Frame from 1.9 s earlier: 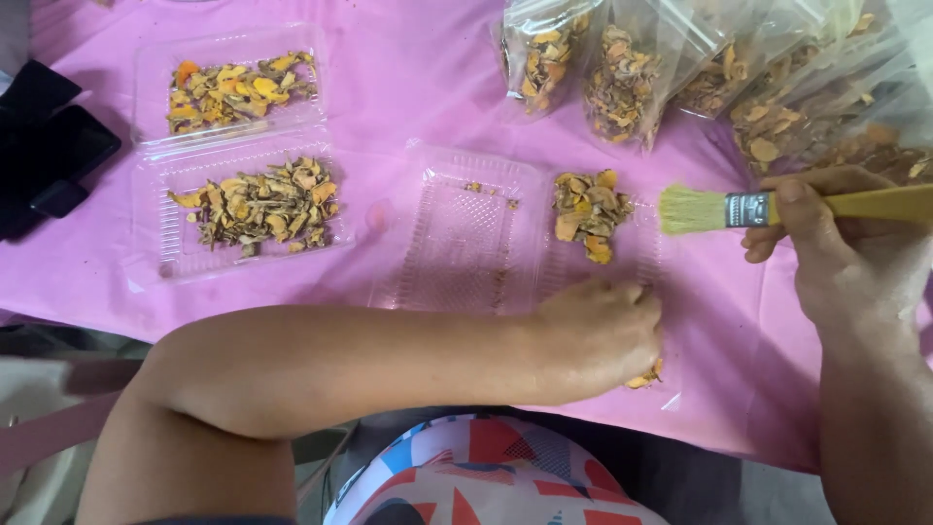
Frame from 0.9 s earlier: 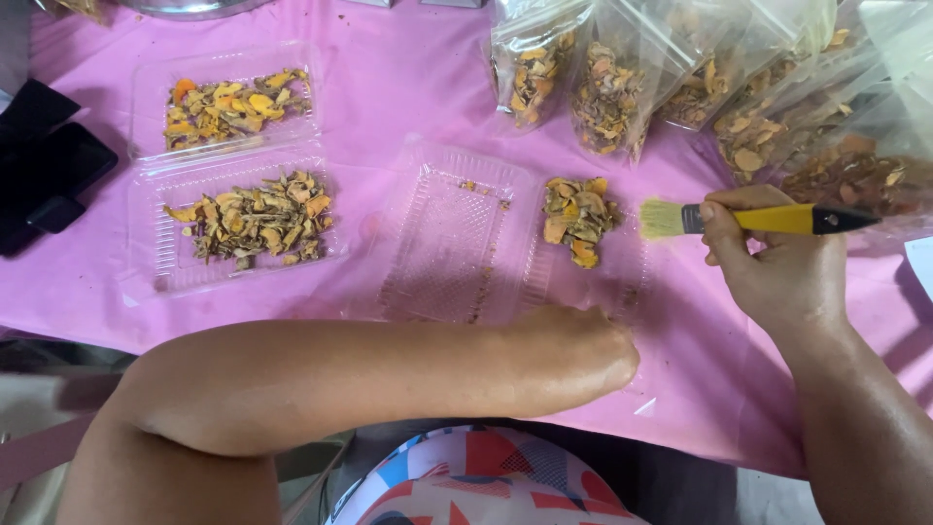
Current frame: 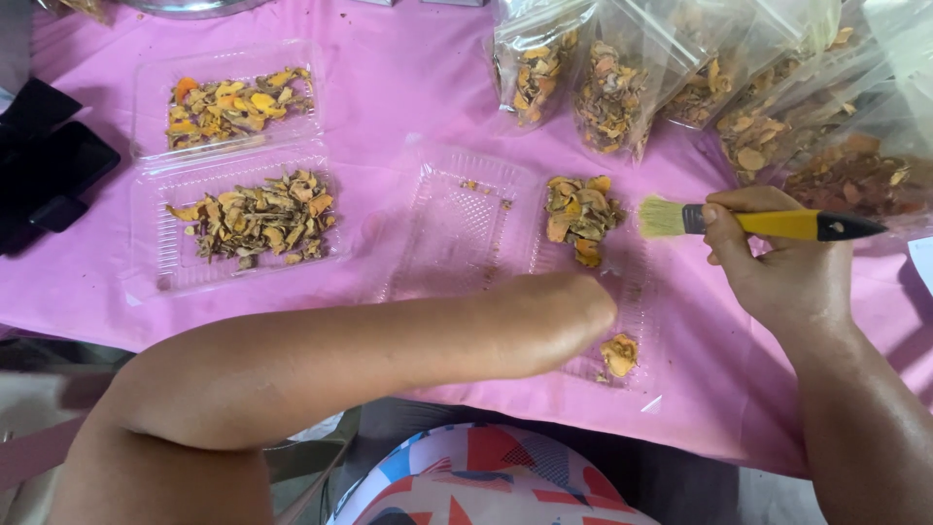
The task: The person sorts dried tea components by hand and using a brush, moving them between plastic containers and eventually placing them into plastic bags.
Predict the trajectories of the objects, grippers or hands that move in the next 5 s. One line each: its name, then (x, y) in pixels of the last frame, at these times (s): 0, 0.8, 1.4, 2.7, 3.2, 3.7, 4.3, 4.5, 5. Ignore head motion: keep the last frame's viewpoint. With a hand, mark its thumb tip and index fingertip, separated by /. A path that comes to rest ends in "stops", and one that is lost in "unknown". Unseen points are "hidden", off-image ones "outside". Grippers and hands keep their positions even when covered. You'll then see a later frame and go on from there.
yellow-handled paintbrush: (755, 222) (793, 231) (786, 236) (768, 294) (748, 286) (804, 225) (795, 234) (799, 235) (799, 226)
large dried yellow root slice: (620, 354) (620, 354) (620, 354) (607, 281) (603, 252) hidden hidden hidden hidden
left hand: (564, 340)/(564, 325) (593, 243)/(597, 241) (539, 219)/(544, 230) (594, 276)/(616, 276) (597, 249)/(613, 226) (575, 218)/(607, 221) (575, 345)/(595, 355) (569, 334)/(592, 336) (632, 217)/(630, 231)
right hand: (712, 211)/(711, 203) (750, 206)/(742, 198) (734, 216)/(733, 203) (735, 285)/(730, 257) (692, 280)/(681, 270) (785, 197)/(777, 197) (753, 211)/(746, 210) (758, 210)/(750, 207) (766, 202)/(760, 199)

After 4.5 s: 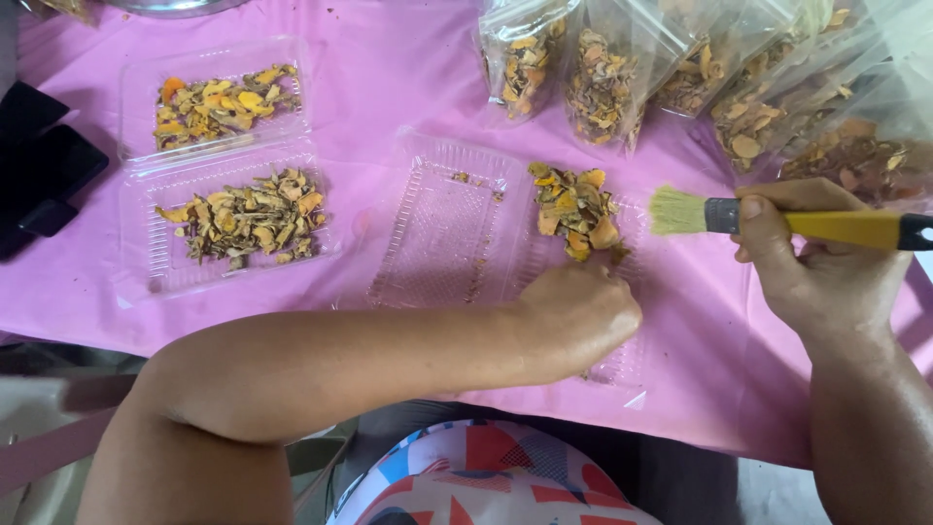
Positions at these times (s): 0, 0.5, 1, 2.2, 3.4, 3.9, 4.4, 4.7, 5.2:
yellow-handled paintbrush: (795, 223) (794, 215) (754, 217) (719, 281) (662, 352) stops
small clear zip bag: hidden hidden hidden hidden hidden hidden hidden (743, 350) (592, 236)
left hand: (566, 328)/(589, 329) (625, 209)/(624, 223) (553, 222)/(563, 214) (593, 477)/(607, 454) (592, 405)/(603, 406) (592, 401)/(606, 401) (669, 368)/(694, 245) (656, 320)/(634, 293) (605, 238)/(581, 232)
right hand: (754, 199)/(746, 196) (762, 190)/(755, 188) (716, 201)/(714, 200) (745, 314)/(743, 283) unknown

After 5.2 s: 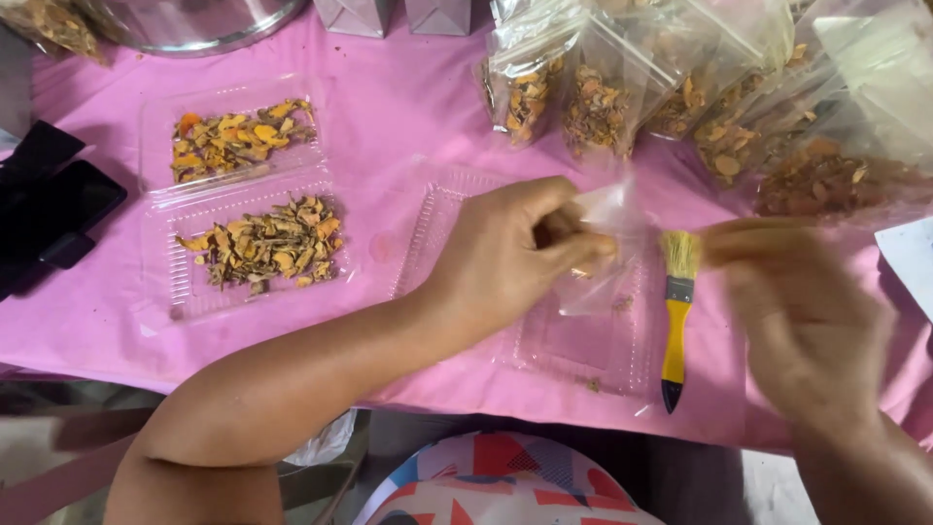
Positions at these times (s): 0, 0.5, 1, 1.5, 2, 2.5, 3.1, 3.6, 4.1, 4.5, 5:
small clear zip bag: (598, 251) (600, 288) (611, 238) (657, 256) (591, 269) (569, 255) (550, 238) (551, 239) (564, 245) (569, 245) (565, 228)
small heap of dried yellow-brown tea pieces: (571, 226) (571, 226) (571, 226) (571, 226) (571, 226) (571, 226) (571, 226) (584, 274) (592, 239) (585, 237) (569, 241)
left hand: (609, 252)/(588, 247) (617, 230)/(593, 258) (601, 268)/(606, 301) (593, 337)/(679, 207) (566, 372)/(599, 164) (542, 337)/(566, 172) (542, 317)/(534, 166) (534, 312)/(537, 176) (551, 312)/(562, 175) (567, 317)/(570, 173) (566, 298)/(552, 148)
right hand: (732, 262)/(715, 234) (640, 241)/(603, 258) (634, 225)/(660, 206) (635, 253)/(648, 240) (563, 256)/(552, 267) (582, 220)/(565, 217) (610, 273)/(590, 241) (597, 271)/(591, 254) (616, 238)/(601, 211) (605, 237)/(592, 187) (582, 217)/(560, 218)

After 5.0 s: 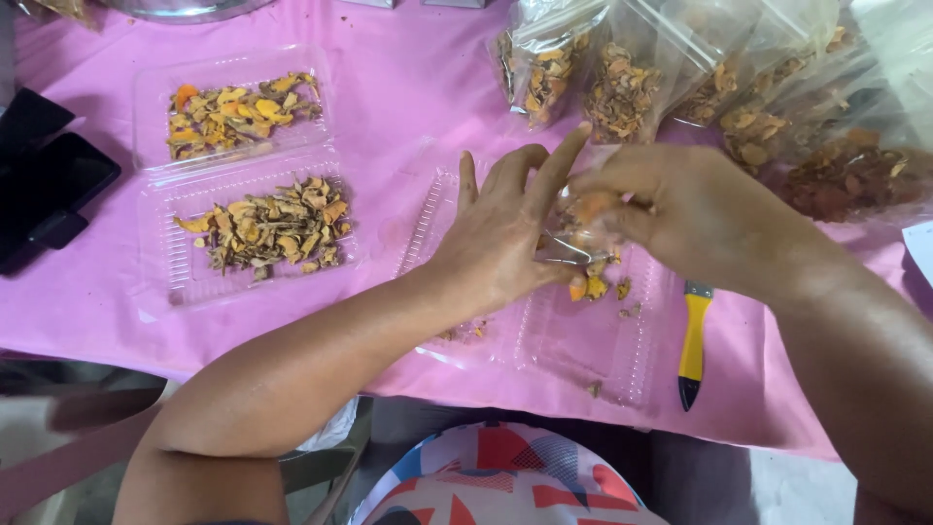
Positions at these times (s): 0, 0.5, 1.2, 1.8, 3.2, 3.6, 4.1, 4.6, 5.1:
small clear zip bag: (583, 219) (546, 148) (556, 167) (553, 169) (573, 180) (576, 181) (576, 187) (571, 194) (579, 169)
small heap of dried yellow-brown tea pieces: (592, 233) (574, 252) (574, 252) (574, 252) (599, 258) (605, 252) (643, 263) (610, 182) (561, 181)
left hand: (580, 290)/(575, 133) (565, 235)/(520, 52) (550, 252)/(525, 73) (548, 251)/(538, 98) (560, 252)/(561, 113) (560, 256)/(568, 114) (563, 260)/(565, 116) (561, 262)/(572, 133) (580, 248)/(558, 90)
right hand: (605, 208)/(580, 208) (644, 135)/(622, 118) (617, 203)/(568, 171) (602, 142)/(604, 134) (601, 268)/(594, 231) (595, 246)/(579, 228) (666, 271)/(649, 240) (622, 198)/(609, 162) (674, 136)/(675, 124)

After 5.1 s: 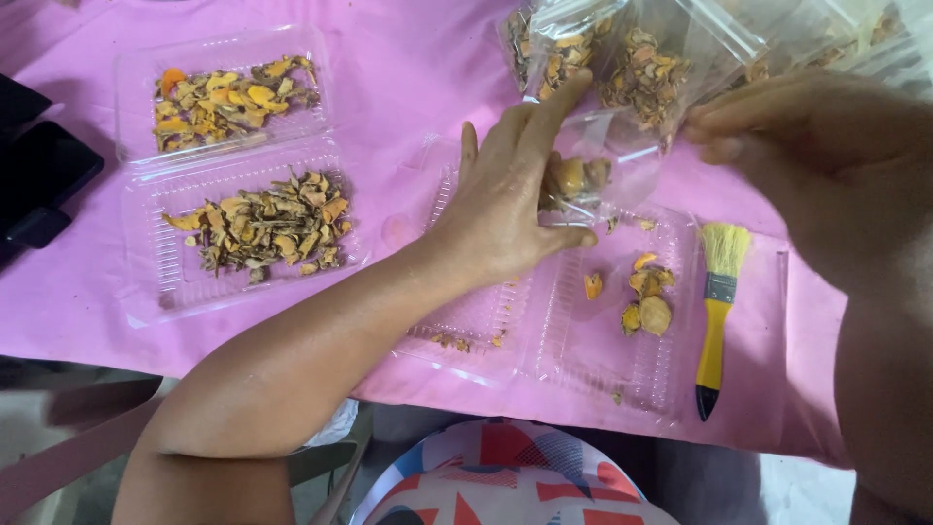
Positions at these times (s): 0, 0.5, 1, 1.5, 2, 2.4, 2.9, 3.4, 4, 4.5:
small clear zip bag: (595, 168) (593, 136) (594, 154) (598, 177) (590, 194) (585, 188) (576, 185) (596, 142) (627, 170) (640, 212)
small heap of dried yellow-brown tea pieces: (574, 179) (565, 155) (566, 168) (569, 188) (567, 203) (565, 206) (567, 191) (585, 170) (591, 210) (620, 222)
left hand: (593, 250)/(577, 82) (607, 226)/(539, 29) (594, 236)/(560, 50) (586, 251)/(582, 67) (576, 271)/(577, 83) (574, 268)/(571, 91) (583, 264)/(569, 83) (627, 254)/(554, 29) (575, 159)/(593, 146) (597, 182)/(598, 173)
right hand: (704, 136)/(706, 123) (633, 250)/(607, 211) (632, 306)/(579, 270) (654, 291)/(598, 268) (619, 275)/(591, 255) (697, 208)/(685, 176) (599, 176)/(581, 130) (648, 127)/(641, 148) (736, 155)/(761, 87) (689, 228)/(670, 201)

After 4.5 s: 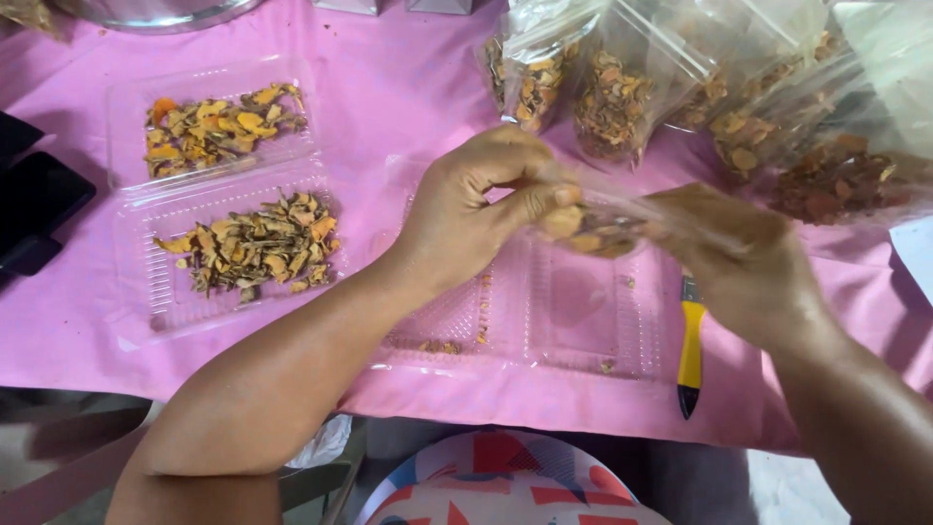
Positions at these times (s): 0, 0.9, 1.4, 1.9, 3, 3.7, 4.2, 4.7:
clear plastic clamshell container: (520, 277) (520, 277) (520, 277) (525, 270) (506, 272) (509, 280) (538, 299) (538, 304)
small clear zip bag: (605, 219) (699, 110) (734, 117) stops
small heap of dried yellow-brown tea pieces: (590, 229) (668, 125) (686, 126) stops
left hand: (566, 192)/(566, 184) (577, 396)/(599, 380) (590, 393)/(606, 380) (573, 387)/(599, 356) (593, 508)/(601, 489) outside unknown
right hand: (658, 233)/(640, 209) (691, 125)/(688, 116) (733, 227)/(726, 248) (643, 488)/(625, 524) (594, 374)/(591, 328) (523, 383)/(479, 350) (579, 397)/(542, 368) (595, 395)/(551, 362)

